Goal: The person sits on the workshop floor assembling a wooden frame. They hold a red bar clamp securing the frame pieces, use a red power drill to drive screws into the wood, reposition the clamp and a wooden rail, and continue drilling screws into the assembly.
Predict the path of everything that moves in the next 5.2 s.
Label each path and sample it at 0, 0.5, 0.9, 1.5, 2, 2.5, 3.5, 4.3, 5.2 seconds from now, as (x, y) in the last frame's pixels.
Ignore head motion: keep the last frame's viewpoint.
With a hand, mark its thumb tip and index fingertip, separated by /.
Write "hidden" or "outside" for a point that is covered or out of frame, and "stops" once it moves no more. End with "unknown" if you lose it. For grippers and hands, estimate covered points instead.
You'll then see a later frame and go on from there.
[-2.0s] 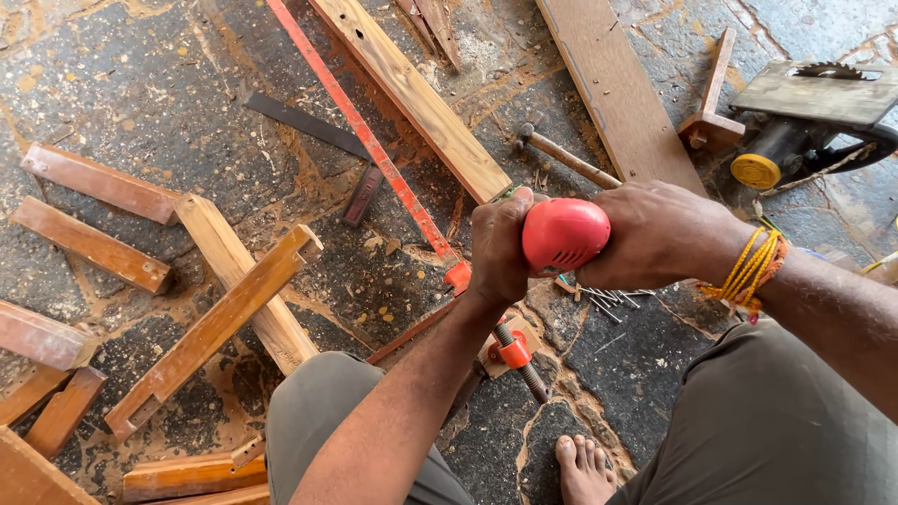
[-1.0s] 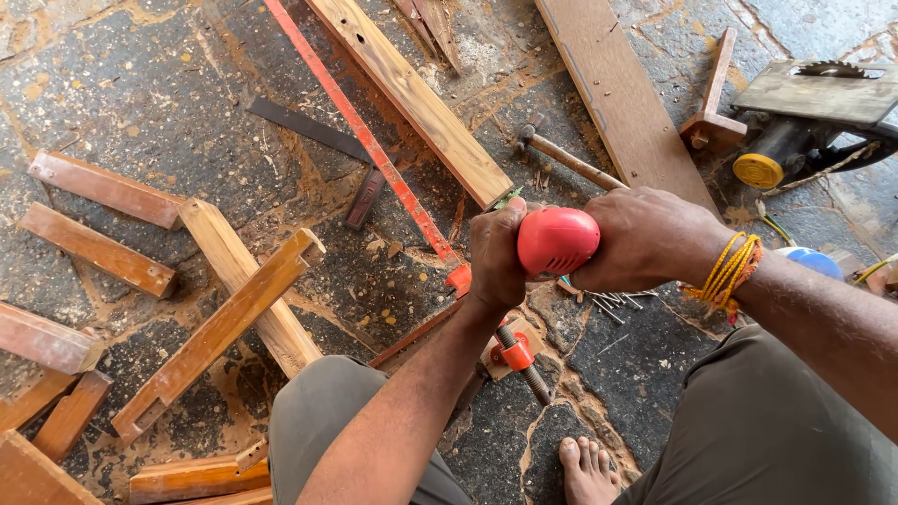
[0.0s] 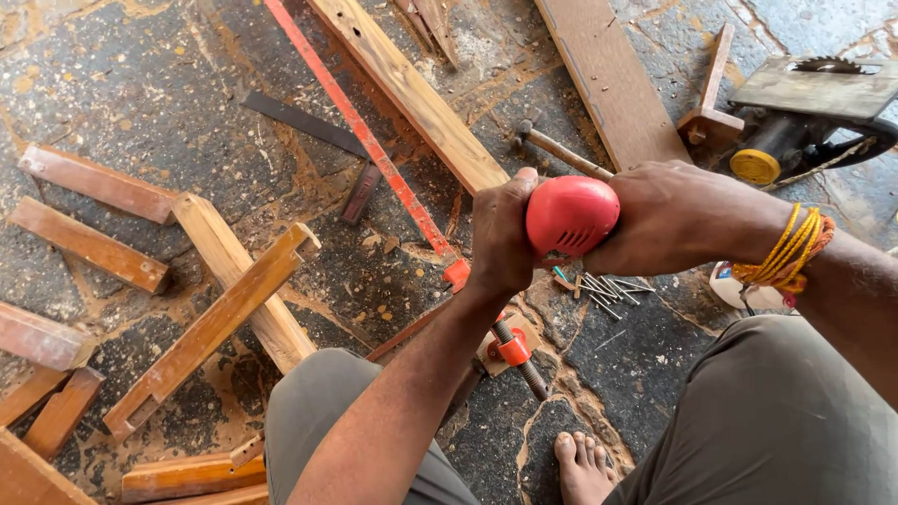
red power drill: (571, 217) (562, 223) (549, 232) (547, 232) (546, 234) (543, 231) (719, 177) (636, 375) (636, 393)
orange-brown notched wooden rail with a white spot: (413, 330) (413, 330) (413, 330) (413, 330) (413, 330) (413, 330) (455, 306) (430, 304) (399, 323)
long red bar clamp: (435, 237) (435, 237) (435, 237) (435, 237) (435, 237) (435, 237) (435, 237) (435, 237) (457, 277)
left hand: (519, 176)/(547, 215) (515, 185)/(546, 219) (506, 199)/(543, 216) (501, 201)/(543, 211) (503, 199)/(544, 215) (513, 203)/(523, 218) (515, 190)/(510, 194) (511, 253)/(478, 258) (426, 351)/(401, 309)
right hand: (583, 271)/(610, 239) (580, 275)/(607, 246) (571, 273)/(584, 248) (571, 275)/(579, 246) (571, 273)/(581, 247) (565, 273)/(577, 245) (805, 273)/(783, 226) (671, 434)/(676, 401) (512, 362)/(497, 385)

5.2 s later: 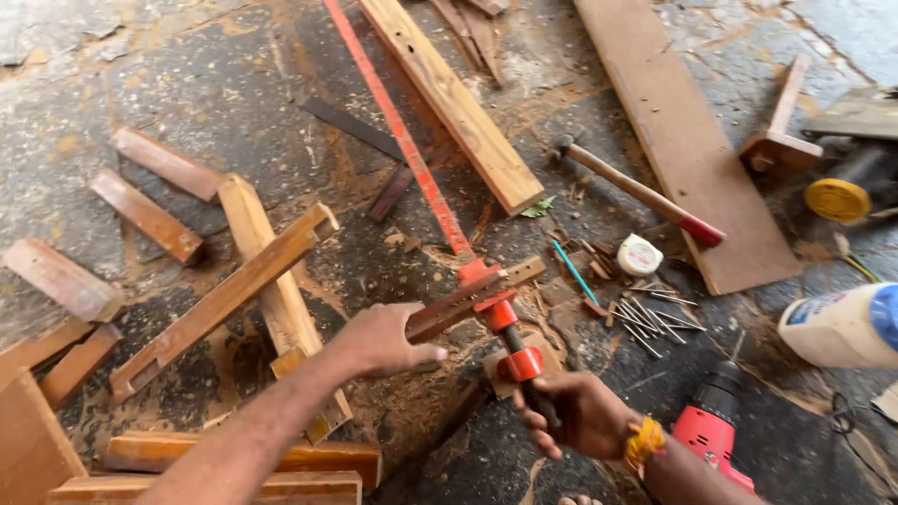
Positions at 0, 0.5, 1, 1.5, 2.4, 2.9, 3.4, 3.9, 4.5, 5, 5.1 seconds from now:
orange-brown notched wooden rail with a white spot: (418, 325) (409, 320) (405, 314) (356, 269) (230, 296) (259, 303) (291, 291) (322, 264) (344, 268) stops
golden-brown notched wooden rail: (224, 302) (224, 302) (224, 302) (224, 302) (224, 302) (224, 302) (224, 302) (217, 266) (191, 237) (354, 230) (358, 231)
long red bar clamp: (457, 241) (452, 239) (445, 236) (423, 217) (427, 238) (413, 198) stops
left hand: (441, 356)/(422, 313) (419, 337)/(416, 327) (417, 329)/(407, 319) (379, 287)/(363, 267) (271, 268)/(317, 242) (333, 289)/(339, 256) (381, 272)/(368, 256) (206, 293)/(186, 237) (232, 255)/(232, 209) (357, 263)/(353, 217) (360, 267)/(353, 219)
right hand: (534, 380)/(516, 406) (525, 388)/(550, 386) (534, 360)/(529, 378) (516, 381)/(519, 385) (527, 386)/(541, 389) (536, 366)/(569, 346) (481, 216)/(471, 188) (486, 192)/(505, 154) (518, 156)/(520, 132) (540, 174)/(529, 157) (530, 171)/(522, 167)

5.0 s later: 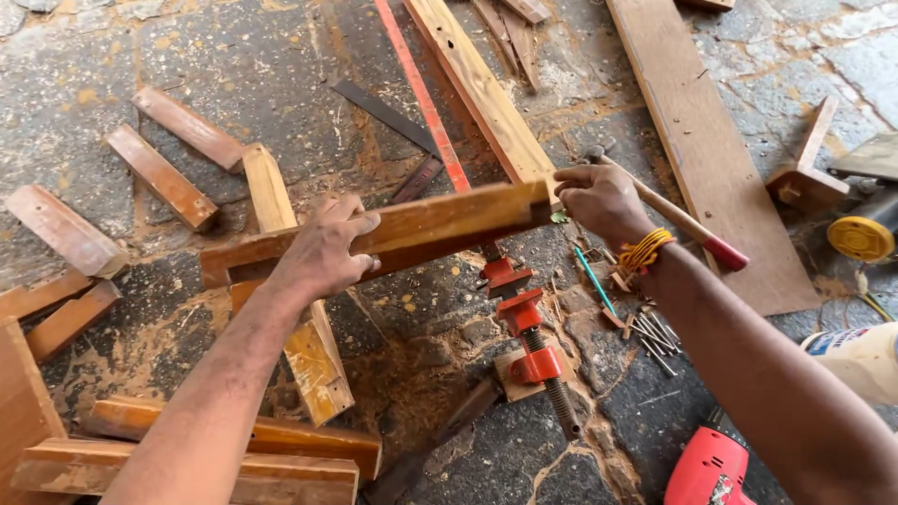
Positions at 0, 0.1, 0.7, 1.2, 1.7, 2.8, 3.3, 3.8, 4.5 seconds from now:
golden-brown notched wooden rail: (379, 233) (383, 233) (384, 237) (379, 238) (375, 239) (397, 324) (399, 335) (403, 339) (395, 341)
long red bar clamp: (463, 188) (463, 188) (463, 188) (463, 188) (463, 188) (463, 188) (463, 188) (469, 206) (465, 212)
left hand: (375, 267)/(376, 221) (378, 272)/(375, 223) (221, 276)/(179, 265) (224, 297)/(205, 290) (221, 299)/(205, 295) (231, 405)/(226, 399) (366, 373)/(344, 309) (427, 349)/(403, 327) (421, 353)/(400, 320)
right hand: (566, 195)/(556, 178) (556, 191)/(547, 187) (528, 199)/(539, 183) (532, 191)/(535, 174) (532, 187)/(536, 179) (574, 274)/(561, 243) (592, 321)/(595, 298) (553, 405)/(559, 397) (557, 402)/(556, 395)

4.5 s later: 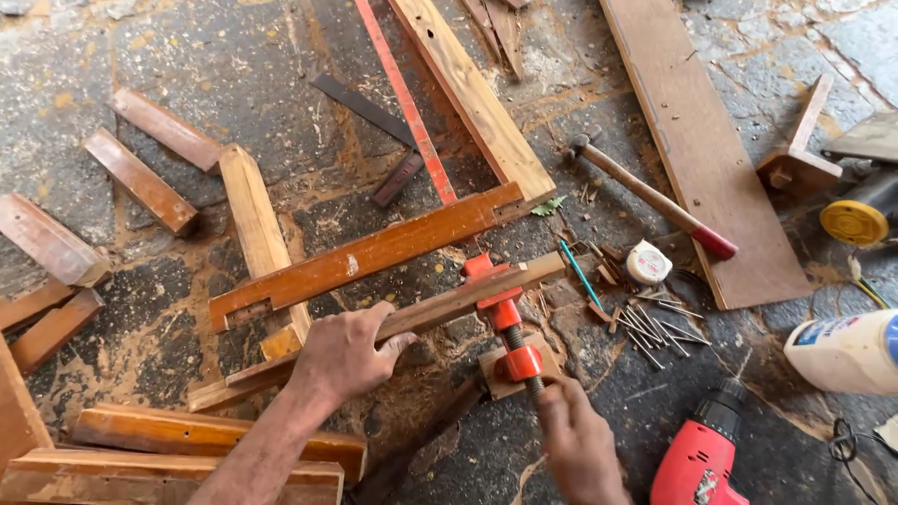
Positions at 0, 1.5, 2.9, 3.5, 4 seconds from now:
red power drill: (699, 456) (699, 456) (699, 456) (699, 456) (687, 476)
golden-brown notched wooden rail: (382, 330) (383, 330) (405, 339) (425, 332) (439, 328)
long red bar clamp: (449, 199) (448, 201) (458, 196) (459, 167) (460, 184)
left hand: (412, 343)/(391, 310) (409, 344)/(389, 301) (424, 355)/(407, 324) (455, 323)/(453, 320) (471, 341)/(460, 323)
right hand: (548, 391)/(547, 384) (534, 403)/(553, 395) (508, 420)/(527, 392) (537, 438)/(549, 438) outside/(701, 491)

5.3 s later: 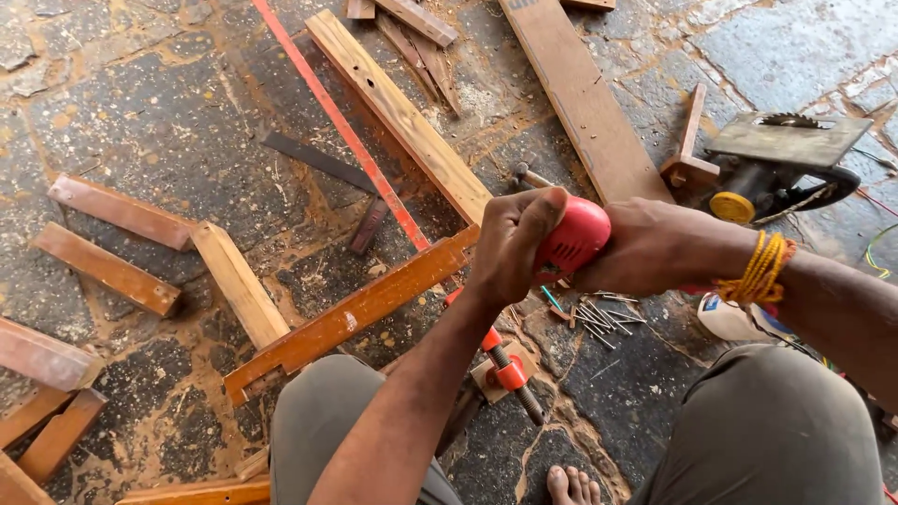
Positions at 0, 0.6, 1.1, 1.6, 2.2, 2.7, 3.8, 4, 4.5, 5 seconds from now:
red power drill: (575, 233) (566, 236) (563, 244) (557, 251) (555, 255) (558, 254) (552, 260) (552, 260) (553, 256) (558, 245)
left hand: (556, 192)/(576, 235) (543, 193)/(568, 227) (538, 208)/(562, 237) (527, 216)/(548, 247) (522, 217)/(554, 233) (529, 218)/(535, 256) (520, 229)/(548, 240) (521, 230)/(548, 237) (529, 226)/(556, 236) (528, 209)/(550, 239)
right hand: (570, 292)/(583, 264) (557, 297)/(585, 271) (561, 297)/(567, 265) (556, 302)/(567, 271) (562, 302)/(584, 278) (566, 304)/(574, 279) (568, 305)/(578, 277) (565, 302)/(576, 274) (571, 301)/(576, 278) (565, 298)/(579, 271)

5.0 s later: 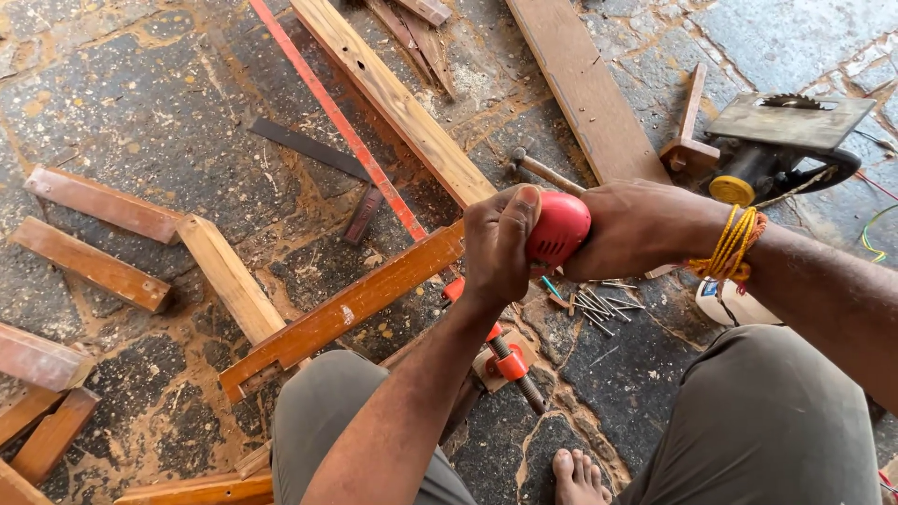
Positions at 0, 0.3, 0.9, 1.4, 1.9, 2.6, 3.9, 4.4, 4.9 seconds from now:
red power drill: (557, 227) (556, 229) (547, 244) (549, 247) (548, 249) (541, 250) (581, 216) (579, 216) (574, 224)
left hand: (526, 190)/(549, 220) (528, 191)/(538, 230) (516, 213)/(546, 223) (516, 216)/(542, 224) (517, 221)/(542, 220) (512, 226)/(539, 226) (553, 172)/(555, 215) (550, 175)/(576, 205) (543, 184)/(565, 218)
right hand: (564, 283)/(578, 253) (562, 283)/(585, 259) (564, 284)/(566, 256) (567, 287)/(568, 254) (566, 286)/(572, 256) (556, 290)/(564, 266) (574, 275)/(601, 243) (571, 279)/(595, 241) (576, 278)/(591, 243)

